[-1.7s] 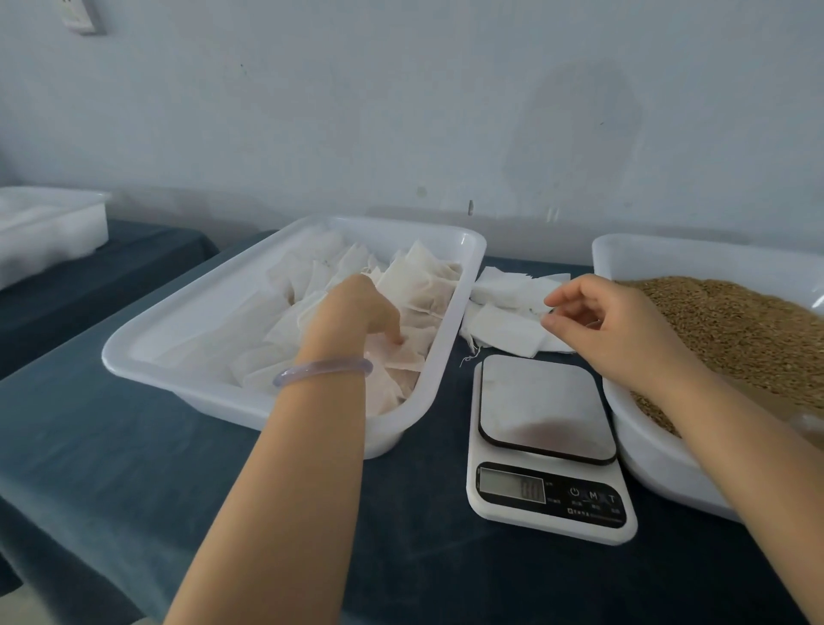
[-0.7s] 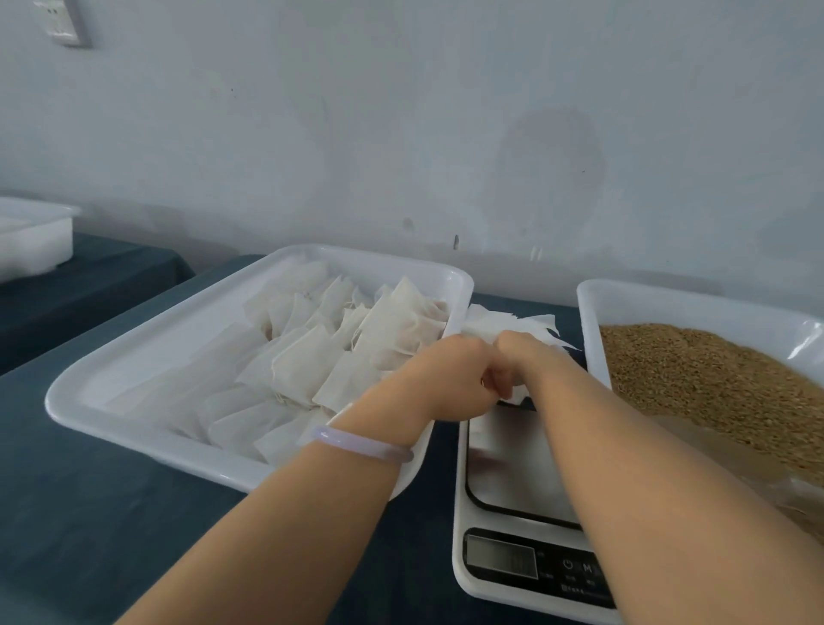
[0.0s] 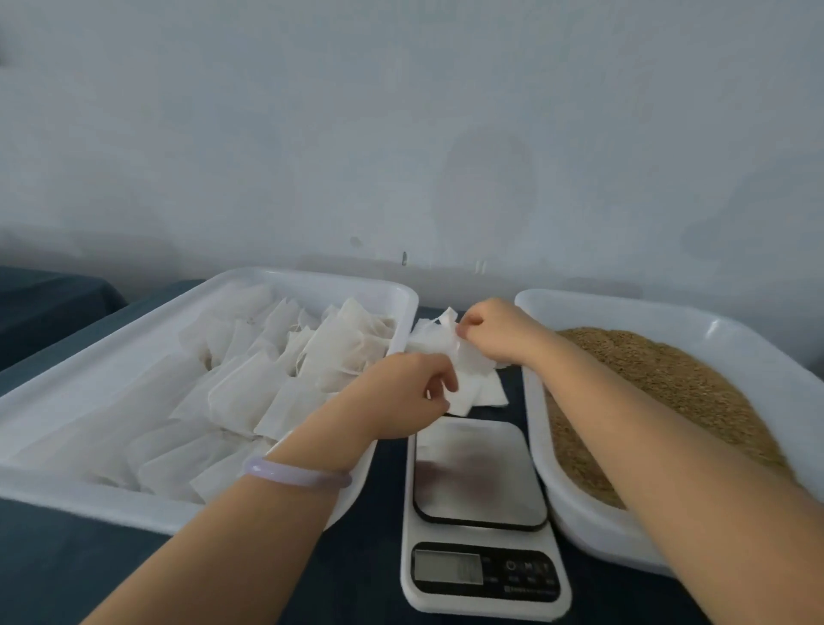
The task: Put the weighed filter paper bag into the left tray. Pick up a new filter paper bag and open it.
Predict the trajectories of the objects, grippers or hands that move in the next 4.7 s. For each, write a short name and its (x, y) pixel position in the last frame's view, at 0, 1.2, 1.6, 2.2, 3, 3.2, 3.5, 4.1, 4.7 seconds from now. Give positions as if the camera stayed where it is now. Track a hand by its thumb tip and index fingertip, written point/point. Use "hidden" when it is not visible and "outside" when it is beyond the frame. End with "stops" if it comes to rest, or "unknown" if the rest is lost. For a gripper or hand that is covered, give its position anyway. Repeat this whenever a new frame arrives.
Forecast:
white filter paper bag: (453, 345) (476, 389) (477, 400) (489, 410) (486, 381) (480, 367) (468, 364) (467, 369) (472, 364)
clear plastic scoop: (692, 466) (692, 466) (692, 466) (692, 466) (692, 466) (676, 461) (664, 417) (640, 446) (646, 428)
left hand: (451, 394)/(458, 383) (494, 361)/(494, 373) (505, 388)/(489, 385) (520, 444)/(502, 439) (520, 414)/(517, 395) (515, 387)/(511, 381) (510, 378)/(509, 364) (508, 380)/(507, 362) (526, 390)/(505, 361)
right hand: (467, 328)/(467, 346) (505, 351)/(508, 345) (508, 337)/(502, 365) (525, 400)/(495, 376) (654, 431)/(646, 406) (708, 498)/(697, 474) (687, 459)/(693, 434) (657, 474)/(658, 454) (674, 431)/(653, 413)

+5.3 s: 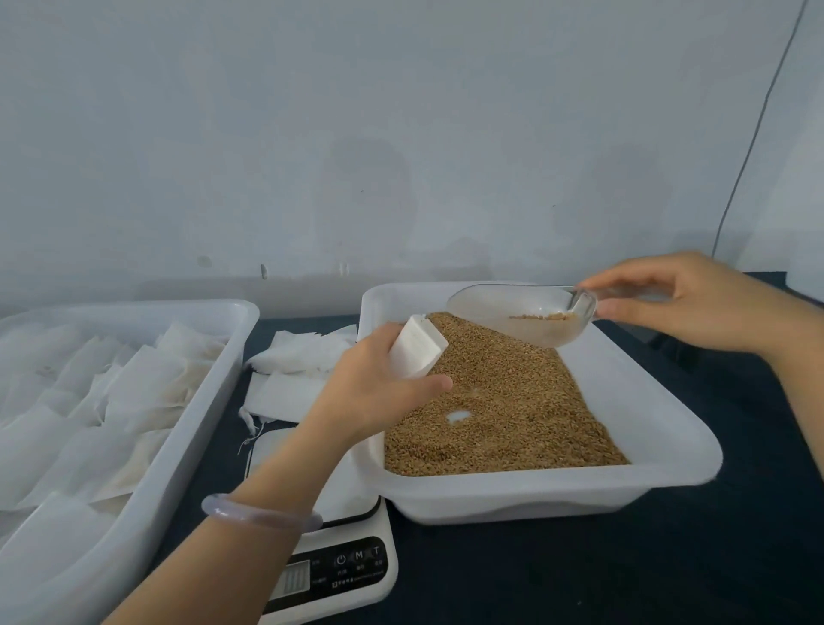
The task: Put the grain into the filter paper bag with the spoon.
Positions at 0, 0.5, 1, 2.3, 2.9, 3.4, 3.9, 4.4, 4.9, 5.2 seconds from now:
white filter paper bag: (412, 356) (433, 371) (441, 367) (426, 353) (418, 355) (425, 362) (419, 370) (420, 376) (435, 381) (430, 376)
clear plastic scoop: (541, 313) (514, 299) (492, 318) (489, 399) (488, 397) (523, 309) (504, 304) (495, 302) (485, 300) (476, 291)
left hand: (451, 378)/(414, 358) (464, 388)/(433, 356) (454, 383)/(435, 362) (446, 333)/(429, 341) (435, 388)/(433, 374) (468, 400)/(424, 337) (466, 404)/(450, 375) (461, 409)/(455, 385) (479, 420)/(460, 397) (472, 411)/(457, 391)
right hand: (594, 311)/(570, 292) (552, 261)/(529, 242) (538, 284)/(519, 267) (501, 393)/(495, 373) (514, 398)/(501, 384) (566, 314)/(549, 298) (556, 304)/(541, 280) (555, 300)/(537, 277) (529, 271)/(509, 254) (520, 252)/(498, 234)

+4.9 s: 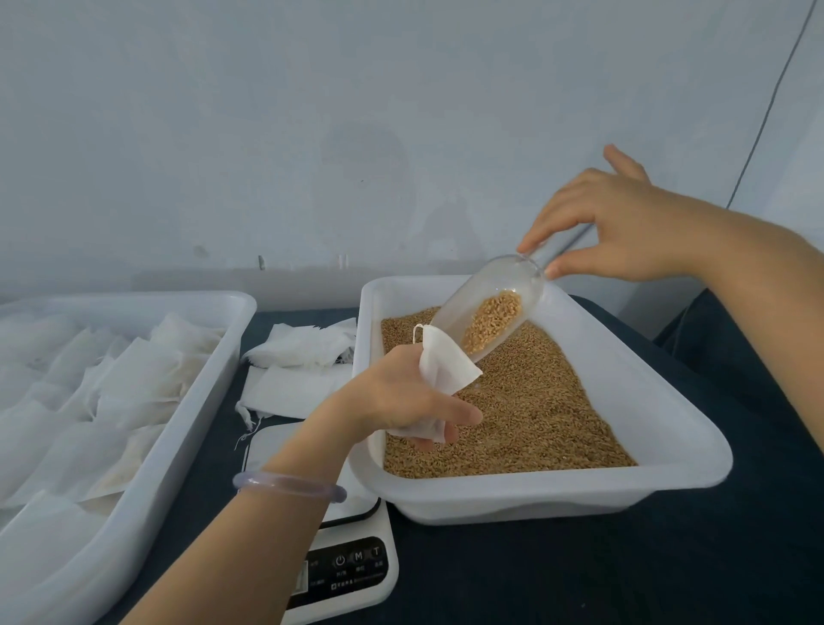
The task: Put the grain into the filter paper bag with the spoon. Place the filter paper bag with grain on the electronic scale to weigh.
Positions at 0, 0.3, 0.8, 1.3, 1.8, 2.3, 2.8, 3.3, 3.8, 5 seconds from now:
white filter paper bag: (438, 378) (432, 372) (415, 362) (403, 355) (430, 366) (436, 381) (439, 383) (440, 383) (428, 373) (293, 441)
clear plastic scoop: (502, 296) (492, 286) (519, 313) (482, 414) (513, 380) (522, 298) (517, 311) (507, 291) (517, 402) (469, 430)
left hand: (483, 419)/(463, 394) (476, 409)/(460, 388) (428, 333)/(447, 344) (393, 297)/(429, 299) (457, 398)/(444, 367) (470, 417)/(463, 386) (478, 416)/(462, 390) (480, 411)/(465, 381) (437, 332)/(456, 352) (285, 430)/(271, 436)
right hand: (536, 265)/(516, 247) (528, 244)/(505, 225) (553, 313)/(540, 296) (508, 408)/(499, 391) (548, 376)/(530, 361) (571, 291)/(551, 271) (561, 293)/(540, 275) (548, 260)/(522, 240) (539, 402)/(538, 390) (300, 418)/(325, 427)

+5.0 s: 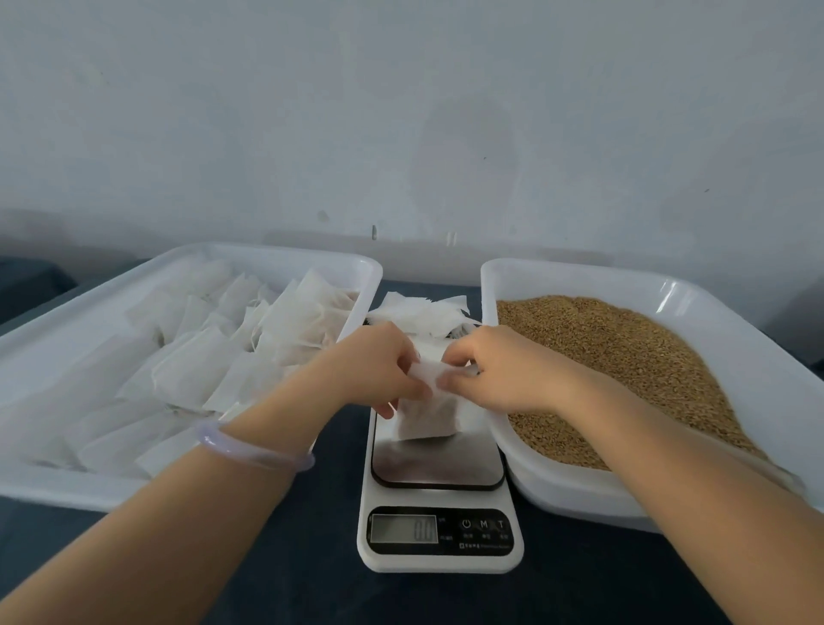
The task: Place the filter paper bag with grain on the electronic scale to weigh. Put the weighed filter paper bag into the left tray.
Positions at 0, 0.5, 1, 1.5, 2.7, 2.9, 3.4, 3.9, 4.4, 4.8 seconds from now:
white filter paper bag: (427, 403) (431, 418) (431, 416) (434, 417) (381, 338) (280, 301) (246, 357) (241, 353) (234, 349) (234, 349)
left hand: (418, 392)/(408, 395) (413, 413)/(418, 396) (429, 404)/(427, 377) (434, 401)/(426, 370) (378, 338)/(377, 323) (267, 314)/(273, 309) (235, 358)/(226, 346) (345, 286)/(359, 284) (434, 367)/(421, 365) (414, 360)/(414, 353)
right hand: (437, 383)/(462, 396) (430, 419)/(427, 404) (430, 423)/(433, 396) (434, 415)/(430, 386) (425, 335)/(434, 326) (421, 338)/(426, 328) (423, 342)/(426, 338) (428, 336)/(428, 334) (441, 328)/(438, 330) (441, 326)/(438, 329)

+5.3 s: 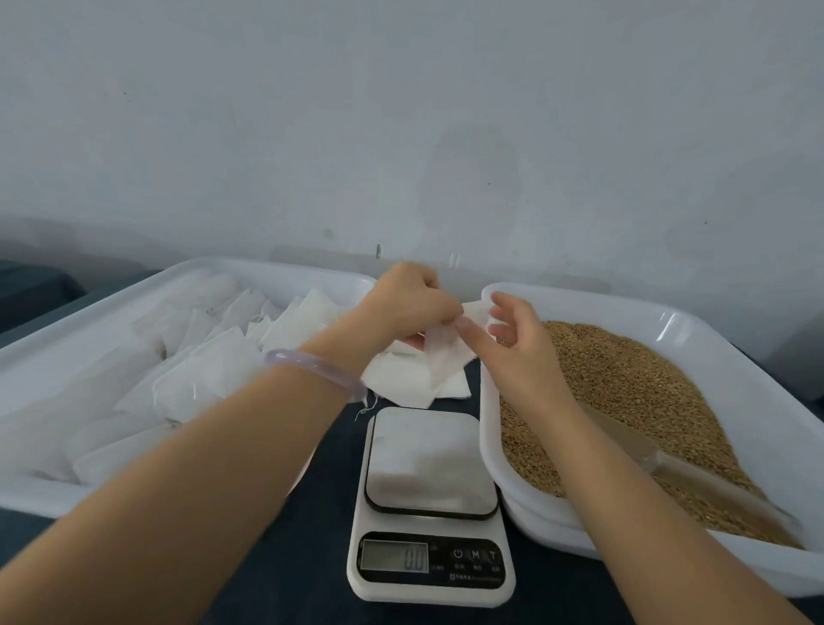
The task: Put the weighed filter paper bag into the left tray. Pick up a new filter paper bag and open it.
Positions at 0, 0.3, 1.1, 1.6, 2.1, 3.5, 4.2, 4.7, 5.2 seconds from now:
white filter paper bag: (453, 341) (438, 357) (431, 353) (424, 362) (423, 380) (406, 389) (421, 369) (434, 412) (439, 409)
left hand: (442, 314)/(435, 305) (429, 330)/(431, 320) (448, 323)/(429, 316) (437, 363)/(430, 365) (441, 389)/(428, 376) (411, 430)/(437, 417) (406, 418)/(420, 399) (451, 463)/(468, 433) (462, 454)/(475, 445)
right hand: (455, 317)/(482, 292) (447, 339)/(454, 318) (454, 338)/(446, 332) (452, 337)/(453, 319) (452, 345)/(452, 373) (440, 369)/(441, 378) (455, 380)/(450, 388) (460, 441)/(463, 437) (622, 470)/(619, 439)

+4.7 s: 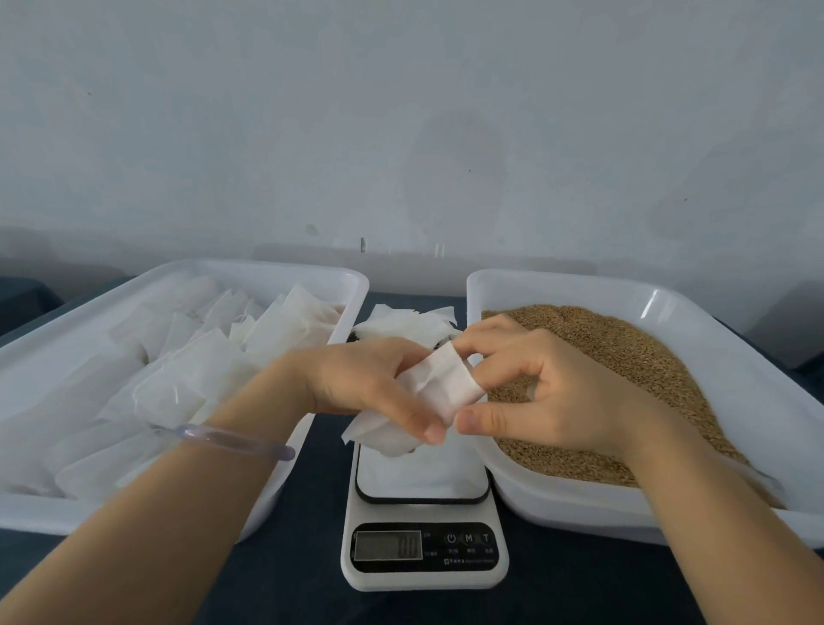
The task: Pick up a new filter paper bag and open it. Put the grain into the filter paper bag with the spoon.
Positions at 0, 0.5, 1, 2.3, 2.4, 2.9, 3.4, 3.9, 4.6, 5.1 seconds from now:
white filter paper bag: (418, 399) (423, 396) (414, 384) (416, 381) (416, 379) (524, 349) (538, 385) (543, 389) (536, 389) (523, 383)
clear plastic scoop: (622, 431) (616, 430) (611, 417) (597, 439) (606, 431) (652, 380) (683, 338) (660, 323) (641, 301) (601, 403)
left hand: (437, 450)/(455, 419) (448, 440)/(461, 430) (448, 422)/(449, 400) (449, 416)/(447, 395) (453, 410)/(450, 387) (574, 369)/(546, 322) (573, 406)/(536, 373) (582, 413)/(539, 370) (557, 397)/(530, 364) (541, 381)/(530, 356)
right hand: (445, 426)/(449, 423) (610, 446)/(606, 417) (631, 433)/(635, 421) (636, 445)/(617, 429) (648, 439)/(627, 421) (697, 385)/(671, 366) (770, 332)/(701, 308) (721, 290)/(675, 276) (700, 278)/(664, 255) (623, 404)/(615, 385)

